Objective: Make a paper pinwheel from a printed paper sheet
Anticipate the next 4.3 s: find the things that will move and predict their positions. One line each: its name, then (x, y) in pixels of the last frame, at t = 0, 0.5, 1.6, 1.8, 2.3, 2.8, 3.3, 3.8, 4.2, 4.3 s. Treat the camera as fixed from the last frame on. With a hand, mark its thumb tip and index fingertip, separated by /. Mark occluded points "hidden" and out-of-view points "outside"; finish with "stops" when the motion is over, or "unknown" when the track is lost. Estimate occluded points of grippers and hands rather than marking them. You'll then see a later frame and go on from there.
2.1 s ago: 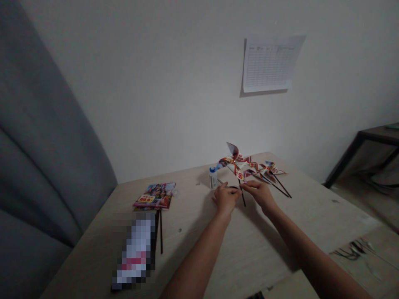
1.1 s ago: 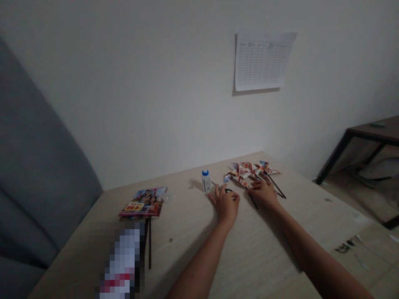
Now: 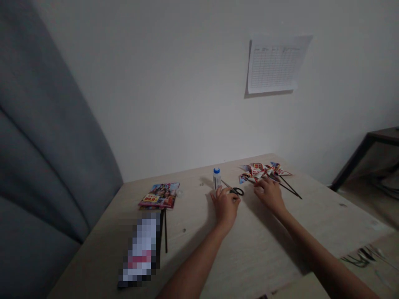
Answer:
printed square paper sheet: (160, 195) (160, 195) (160, 195) (160, 196) (160, 197) (160, 196) (161, 193) (193, 194) (200, 199) (201, 201)
left hand: (239, 200)/(240, 199) (207, 205)/(208, 204) (175, 206)/(177, 204) (171, 206)/(173, 201) (172, 207)/(173, 204) (169, 207)/(171, 204) (170, 201)/(171, 202) (194, 206)/(194, 208) (202, 217)/(201, 218) (204, 220)/(203, 221)
right hand: (256, 188)/(256, 186) (216, 200)/(215, 201) (201, 210)/(195, 206) (201, 210)/(195, 206) (201, 209)/(195, 206) (201, 209)/(196, 206) (201, 210)/(196, 207) (210, 197)/(208, 199) (216, 196)/(218, 196) (216, 198)/(215, 197)

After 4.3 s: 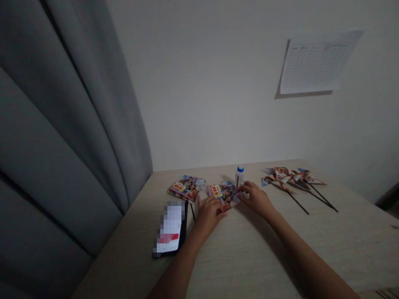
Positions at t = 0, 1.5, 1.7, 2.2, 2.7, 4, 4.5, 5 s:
printed square paper sheet: (223, 196) (226, 206) (227, 207) (227, 208) (227, 209) (227, 210) stops
left hand: (226, 214)/(225, 214) (225, 209)/(224, 201) (226, 209)/(225, 199) (225, 209)/(225, 197) (226, 210)/(226, 197) (221, 208)/(220, 197) (228, 212)/(224, 198) (225, 212)/(220, 197)
right hand: (239, 195)/(238, 193) (233, 202)/(227, 197) (232, 206)/(225, 196) (232, 205)/(225, 195) (232, 205)/(226, 195) (235, 208)/(228, 197) (231, 212)/(226, 198) (237, 209)/(231, 198)

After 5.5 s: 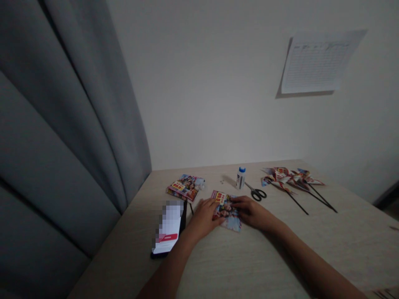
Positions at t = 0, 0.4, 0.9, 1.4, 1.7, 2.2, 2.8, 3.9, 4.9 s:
printed square paper sheet: (226, 210) (226, 209) (227, 200) stops
left hand: (224, 219)/(222, 204) (224, 226)/(221, 207) (219, 206)/(220, 201) (217, 206)/(221, 198) (218, 206)/(221, 203) (218, 206)/(220, 203) (218, 205)/(220, 202) (217, 205)/(220, 203) (223, 207)/(225, 198)
right hand: (241, 214)/(229, 207) (244, 213)/(233, 207) (240, 200)/(239, 204) (241, 199)/(239, 197) (239, 201)/(238, 201) stops

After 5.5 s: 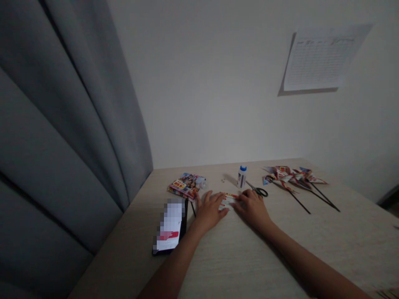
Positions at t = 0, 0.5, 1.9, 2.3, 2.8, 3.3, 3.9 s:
printed square paper sheet: (228, 200) (229, 201) (229, 200) (229, 202) (231, 211) (231, 210) (226, 207)
left hand: (228, 210)/(225, 196) (228, 210)/(226, 197) (226, 210)/(224, 197) (229, 211)/(227, 202) (228, 212)/(228, 205) (228, 212)/(228, 205) (223, 209)/(222, 203)
right hand: (234, 204)/(237, 199) (239, 202)/(241, 193) (259, 195)/(253, 187) (244, 198)/(241, 196) (241, 197)/(240, 194) (239, 208)/(236, 200) (233, 211)/(230, 203)

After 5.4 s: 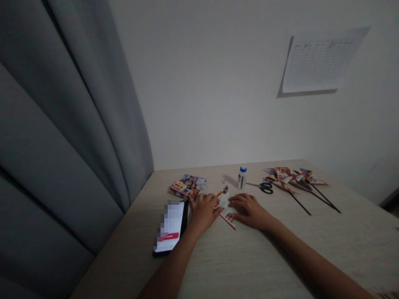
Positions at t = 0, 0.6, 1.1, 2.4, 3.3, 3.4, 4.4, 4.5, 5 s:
printed square paper sheet: (226, 207) (225, 207) (226, 207) (225, 211) (225, 215) (225, 215) (220, 222) stops
right hand: (232, 218)/(228, 208) (237, 228)/(228, 207) (236, 227)/(229, 206) (233, 211)/(231, 212) (236, 201)/(232, 198) (236, 202)/(232, 198) (238, 199)/(235, 198) (238, 199)/(236, 198) (234, 205)/(232, 205)

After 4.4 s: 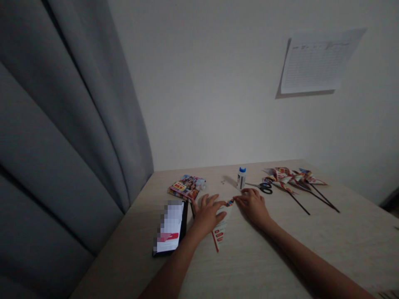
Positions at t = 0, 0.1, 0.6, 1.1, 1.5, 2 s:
right hand: (237, 199)/(235, 199) (237, 199)/(235, 198) (234, 205)/(232, 205) (237, 198)/(235, 197) (236, 201)/(235, 201) (232, 209)/(231, 208)

